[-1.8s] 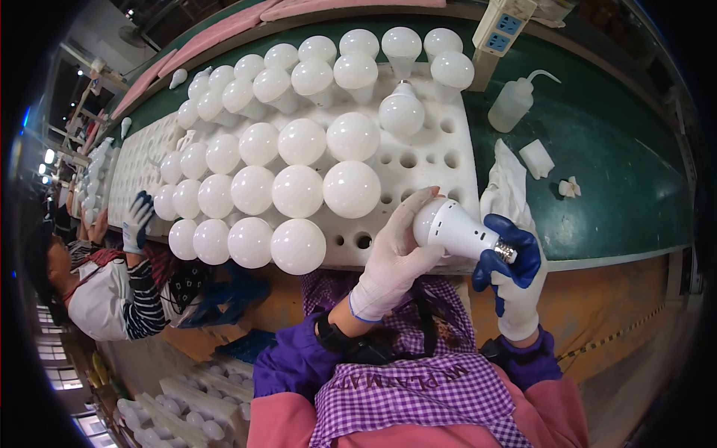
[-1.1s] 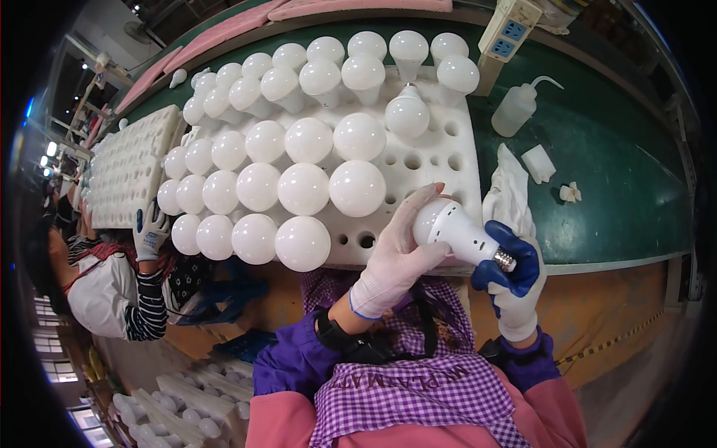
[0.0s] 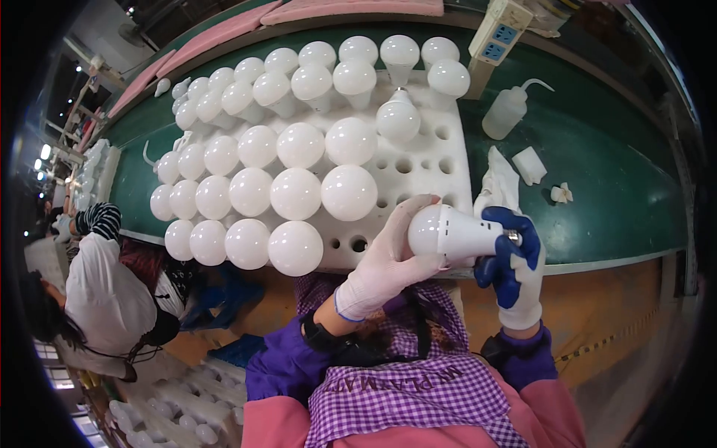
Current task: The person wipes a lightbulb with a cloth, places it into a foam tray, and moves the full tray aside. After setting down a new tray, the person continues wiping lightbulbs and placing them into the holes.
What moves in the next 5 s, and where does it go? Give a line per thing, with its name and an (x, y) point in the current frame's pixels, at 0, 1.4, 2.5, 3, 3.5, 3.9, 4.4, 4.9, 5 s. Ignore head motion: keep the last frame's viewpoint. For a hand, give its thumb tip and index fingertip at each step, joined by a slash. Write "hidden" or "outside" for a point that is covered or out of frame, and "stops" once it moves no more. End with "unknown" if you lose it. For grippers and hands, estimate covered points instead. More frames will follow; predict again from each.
white LED lightbulb: (455, 234) (462, 273) (451, 237) (448, 238) (468, 31) stops
white LED lightbulb: (348, 193) (348, 193) (348, 193) (348, 193) (351, 194) (377, 200) (425, 226) (429, 229) (434, 229)
white wiping cloth: (499, 187) (477, 214) (499, 191) stops
left hand: (439, 261)/(432, 200) (452, 303)/(462, 235) (425, 256)/(435, 205) (446, 264)/(433, 202) (363, 231)/(367, 172) (372, 232)/(371, 162) (428, 261)/(400, 191) (393, 206)/(411, 193) (402, 216)/(413, 192)
right hand: (495, 246)/(492, 219) (486, 253)/(469, 224) (486, 253)/(485, 205) (485, 252)/(483, 213) (566, 142)/(569, 120) (448, 218)/(428, 195) (467, 217)/(452, 204) (464, 231)/(461, 205) (469, 228)/(464, 204)

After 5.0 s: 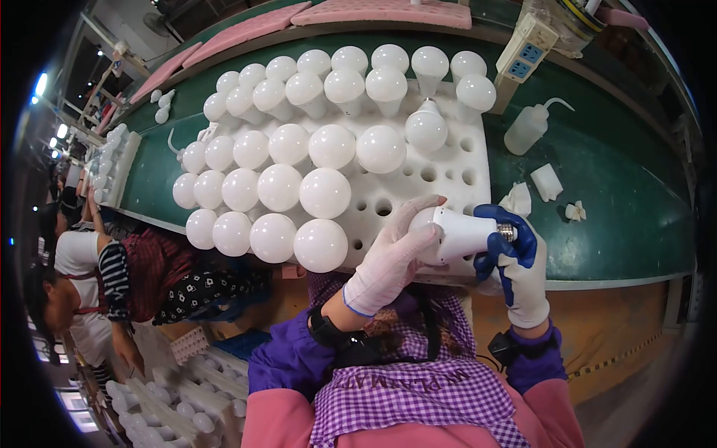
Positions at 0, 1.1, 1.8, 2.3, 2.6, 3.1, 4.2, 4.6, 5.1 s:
white LED lightbulb: (455, 236) (462, 241) (462, 236) (440, 217) (442, 216) (445, 217) (449, 226) (451, 243) (451, 247)
small tied cleaning wad: (575, 211) (575, 211) (575, 211) (575, 211) (575, 211) (578, 206) (498, 236) (493, 228) (501, 236)
left hand: (429, 221)/(439, 200) (436, 240)/(449, 218) (452, 264)/(441, 208) (435, 221)/(426, 200) (434, 218)/(426, 200) (437, 220)/(427, 201) (442, 216)/(431, 209) (451, 242)/(439, 212) (445, 253)/(441, 215)
right hand: (489, 237)/(485, 214) (486, 259)/(493, 215) (523, 225)/(493, 215) (593, 204)/(601, 196) (599, 211)/(605, 201) (570, 213)/(582, 212) (508, 253)/(510, 222) (492, 231)/(489, 229) (495, 247)/(496, 241)

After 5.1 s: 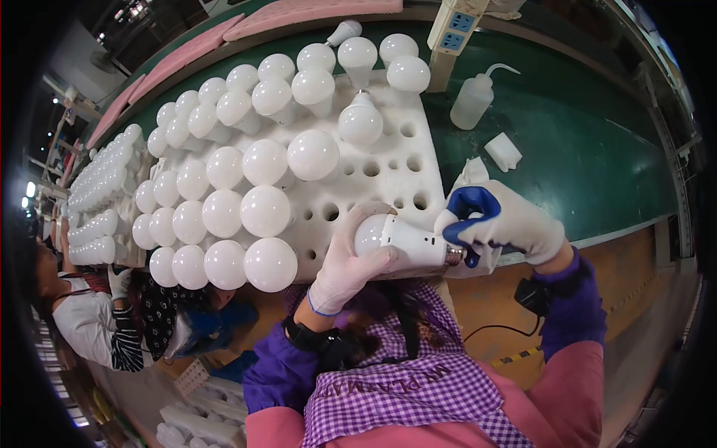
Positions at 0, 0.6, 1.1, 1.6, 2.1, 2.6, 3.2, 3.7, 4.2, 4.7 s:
white LED lightbulb: (402, 242) (378, 203) (371, 224) (380, 225) (332, 228) (369, 228) (409, 27) (409, 27) (409, 27) hidden
white LED lightbulb: (313, 155) (313, 155) (313, 155) (313, 155) (313, 155) (313, 155) (314, 159) (351, 202) (386, 230) (391, 223)
small tied cleaning wad: (450, 223) (437, 201) (443, 204) (445, 207) (410, 131) (425, 132) stops
left hand: (394, 251)/(386, 210) (394, 232)/(356, 192) (382, 239)/(377, 197) (403, 249)/(375, 206) (381, 251)/(331, 202) (403, 252)/(362, 198) (305, 184)/(317, 128) (363, 245)/(316, 174) (367, 248)/(374, 214) (400, 266)/(365, 195)
right hand: (447, 235)/(448, 228) (443, 200)/(436, 197) (444, 209)/(441, 200) (437, 214)/(454, 195) (404, 139)/(416, 117) (448, 197)/(432, 177) (532, 98)/(540, 81) (425, 178)/(403, 176) (433, 216)/(420, 186) (430, 237)/(421, 182)

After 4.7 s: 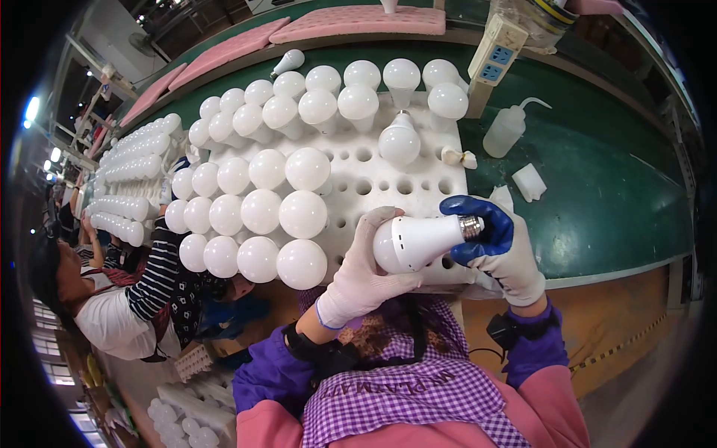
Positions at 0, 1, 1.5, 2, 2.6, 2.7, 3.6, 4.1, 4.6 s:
white LED lightbulb: (420, 241) (438, 241) (409, 237) (400, 230) (406, 239) (409, 242) (396, 229) (411, 232) (439, 242)
white wiping cloth: (484, 274) (484, 274) (484, 274) (484, 274) (484, 274) (484, 274) (484, 274) (488, 247) (487, 254)
small tied cleaning wad: (458, 158) (458, 158) (458, 158) (457, 166) (455, 222) (453, 213) (440, 172) (441, 160) (441, 160)
left hand: (423, 280)/(399, 212) (440, 277)/(415, 212) (415, 265)/(392, 216) (404, 250)/(381, 214) (414, 261)/(392, 220) (415, 261)/(395, 220) (407, 267)/(372, 206) (420, 265)/(385, 207) (448, 274)/(426, 219)
right hand: (453, 257)/(451, 206) (464, 261)/(467, 209) (492, 176)/(490, 150) (455, 174)/(463, 157) (447, 232)/(449, 216) (446, 226)/(449, 212) (438, 181)/(438, 160) (489, 251)/(490, 212) (496, 270)/(517, 220)

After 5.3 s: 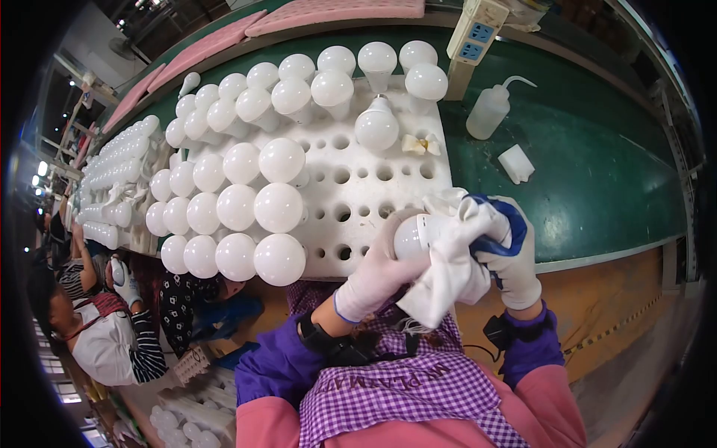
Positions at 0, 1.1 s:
white LED lightbulb: (428, 236) (495, 198)
white wiping cloth: (454, 252) (486, 222)
left hand: (435, 255)/(421, 212) (384, 280)/(385, 230)
right hand: (466, 247)/(477, 205) (532, 187)/(528, 171)

